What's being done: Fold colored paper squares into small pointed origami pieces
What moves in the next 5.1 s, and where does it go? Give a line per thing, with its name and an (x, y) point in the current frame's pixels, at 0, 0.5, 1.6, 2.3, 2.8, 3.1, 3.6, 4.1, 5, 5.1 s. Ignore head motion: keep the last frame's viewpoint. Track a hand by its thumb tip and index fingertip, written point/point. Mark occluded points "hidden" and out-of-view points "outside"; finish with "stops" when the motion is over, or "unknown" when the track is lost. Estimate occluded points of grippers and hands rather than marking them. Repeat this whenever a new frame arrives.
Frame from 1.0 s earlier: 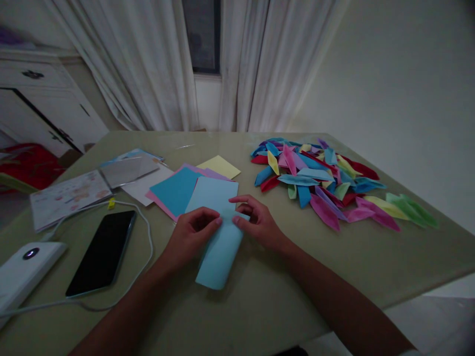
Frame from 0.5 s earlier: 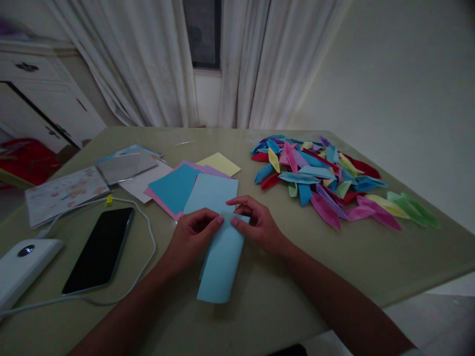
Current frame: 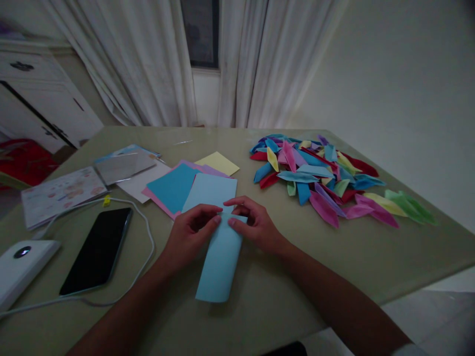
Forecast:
light blue paper square: (220, 256) (227, 246) (222, 271) (225, 245) (225, 245) (225, 256) (202, 213) (219, 213) (231, 210) (231, 210)
left hand: (222, 219)/(222, 213) (217, 211)/(213, 208) (225, 221)/(223, 226) (219, 211)/(214, 221) (219, 210)/(214, 218) (220, 215)/(218, 203) (184, 190)/(178, 195) (197, 196)/(198, 199) (207, 207)/(200, 204) (207, 207)/(197, 206)
right hand: (227, 222)/(224, 206) (228, 209)/(235, 222) (222, 229)/(238, 241) (231, 211)/(246, 225) (231, 210)/(245, 225) (226, 220)/(240, 233) (230, 216)/(232, 231) (237, 202)/(241, 206) (245, 193)/(247, 188) (245, 193)/(247, 188)

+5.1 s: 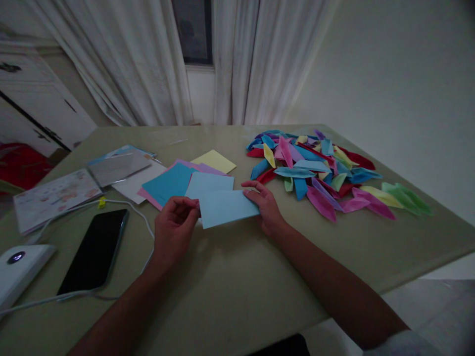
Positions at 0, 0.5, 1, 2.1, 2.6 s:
light blue paper square: (228, 208) (228, 208) (228, 208) (230, 208) (229, 193)
left hand: (203, 206)/(193, 205) (201, 207)/(195, 205) (203, 207)/(195, 204) (202, 204)/(199, 196) (202, 204)/(198, 192)
right hand: (241, 190)/(243, 186) (242, 190)/(242, 186) (243, 191)/(242, 187) (246, 187)/(242, 188) (257, 178)/(244, 188)

